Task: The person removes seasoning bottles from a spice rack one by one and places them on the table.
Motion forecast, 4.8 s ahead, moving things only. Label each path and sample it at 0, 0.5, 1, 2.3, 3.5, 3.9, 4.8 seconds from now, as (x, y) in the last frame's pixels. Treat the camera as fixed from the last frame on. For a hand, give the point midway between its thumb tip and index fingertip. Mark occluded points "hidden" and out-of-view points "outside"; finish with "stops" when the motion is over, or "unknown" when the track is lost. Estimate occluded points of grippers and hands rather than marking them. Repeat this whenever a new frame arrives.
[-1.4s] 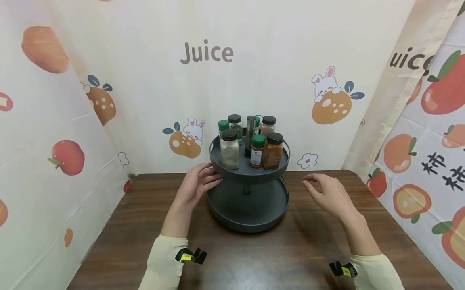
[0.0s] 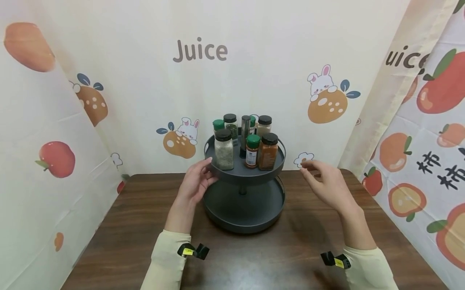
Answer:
black-lidded jar of orange-brown spice: (267, 152) (267, 152) (267, 152) (268, 152) (267, 152) (270, 147) (280, 142)
right hand: (303, 169) (294, 154) (289, 152) (266, 146) (264, 151) (268, 146) (277, 143)

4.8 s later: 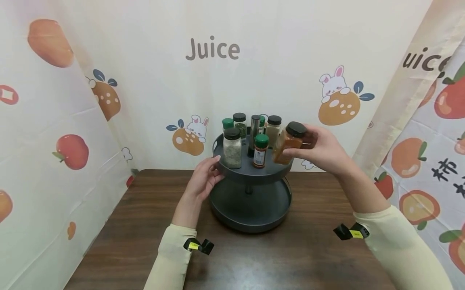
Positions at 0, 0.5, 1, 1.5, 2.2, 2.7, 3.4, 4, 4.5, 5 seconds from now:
black-lidded jar of orange-brown spice: (289, 143) (294, 162) (291, 181) (284, 192) (265, 206) (247, 217) (231, 231) (230, 238) stops
right hand: (286, 144) (293, 163) (292, 181) (283, 192) (262, 207) (243, 218) (225, 236) (223, 242) stops

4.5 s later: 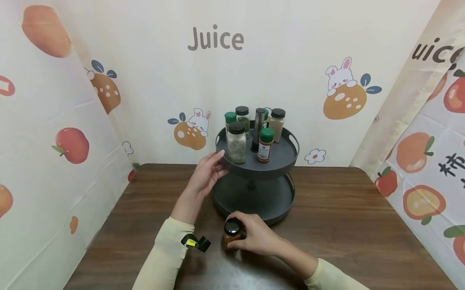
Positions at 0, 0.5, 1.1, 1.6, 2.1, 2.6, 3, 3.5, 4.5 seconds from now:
right hand: (226, 237) (226, 236) (237, 222) (251, 214) (257, 206) (263, 200) (277, 185) (282, 158) (270, 142)

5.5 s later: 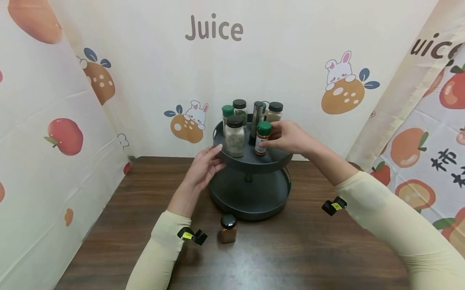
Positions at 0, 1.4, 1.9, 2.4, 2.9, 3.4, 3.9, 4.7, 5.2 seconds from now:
small green-capped bottle of red spice: (262, 139) (266, 134) (271, 134) (273, 149) (274, 163) (275, 181) (276, 192) (269, 203) (258, 215)
right hand: (260, 141) (264, 134) (270, 138) (271, 152) (273, 167) (272, 184) (274, 194) (266, 205) (256, 219)

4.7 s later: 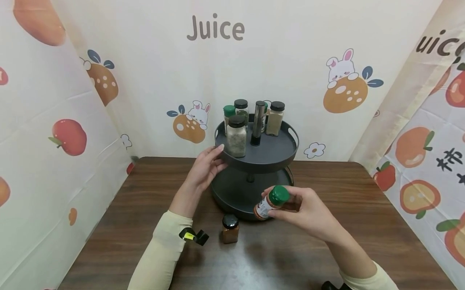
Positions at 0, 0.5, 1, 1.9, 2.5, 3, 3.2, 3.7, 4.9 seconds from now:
small green-capped bottle of red spice: (270, 204) (259, 215) (251, 223) (246, 231) stops
right hand: (268, 205) (258, 219) (248, 227) (242, 238) (241, 240) (242, 235) (245, 230) (260, 216) (273, 191)

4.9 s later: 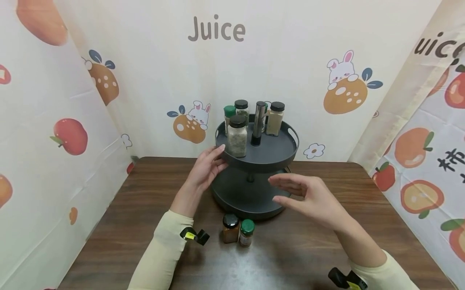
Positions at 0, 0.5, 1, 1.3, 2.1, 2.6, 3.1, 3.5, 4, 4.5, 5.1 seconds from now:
black-lidded jar of pale greenish-white seasoning: (237, 136) (237, 136) (237, 136) (237, 136) (237, 136) (236, 136) (236, 136) (236, 136) (237, 136) (240, 132) (249, 127)
right hand: (274, 190) (280, 168) (271, 157) (263, 149) (248, 136) (237, 134) (233, 136) (234, 136) (234, 135) (237, 131) (246, 126)

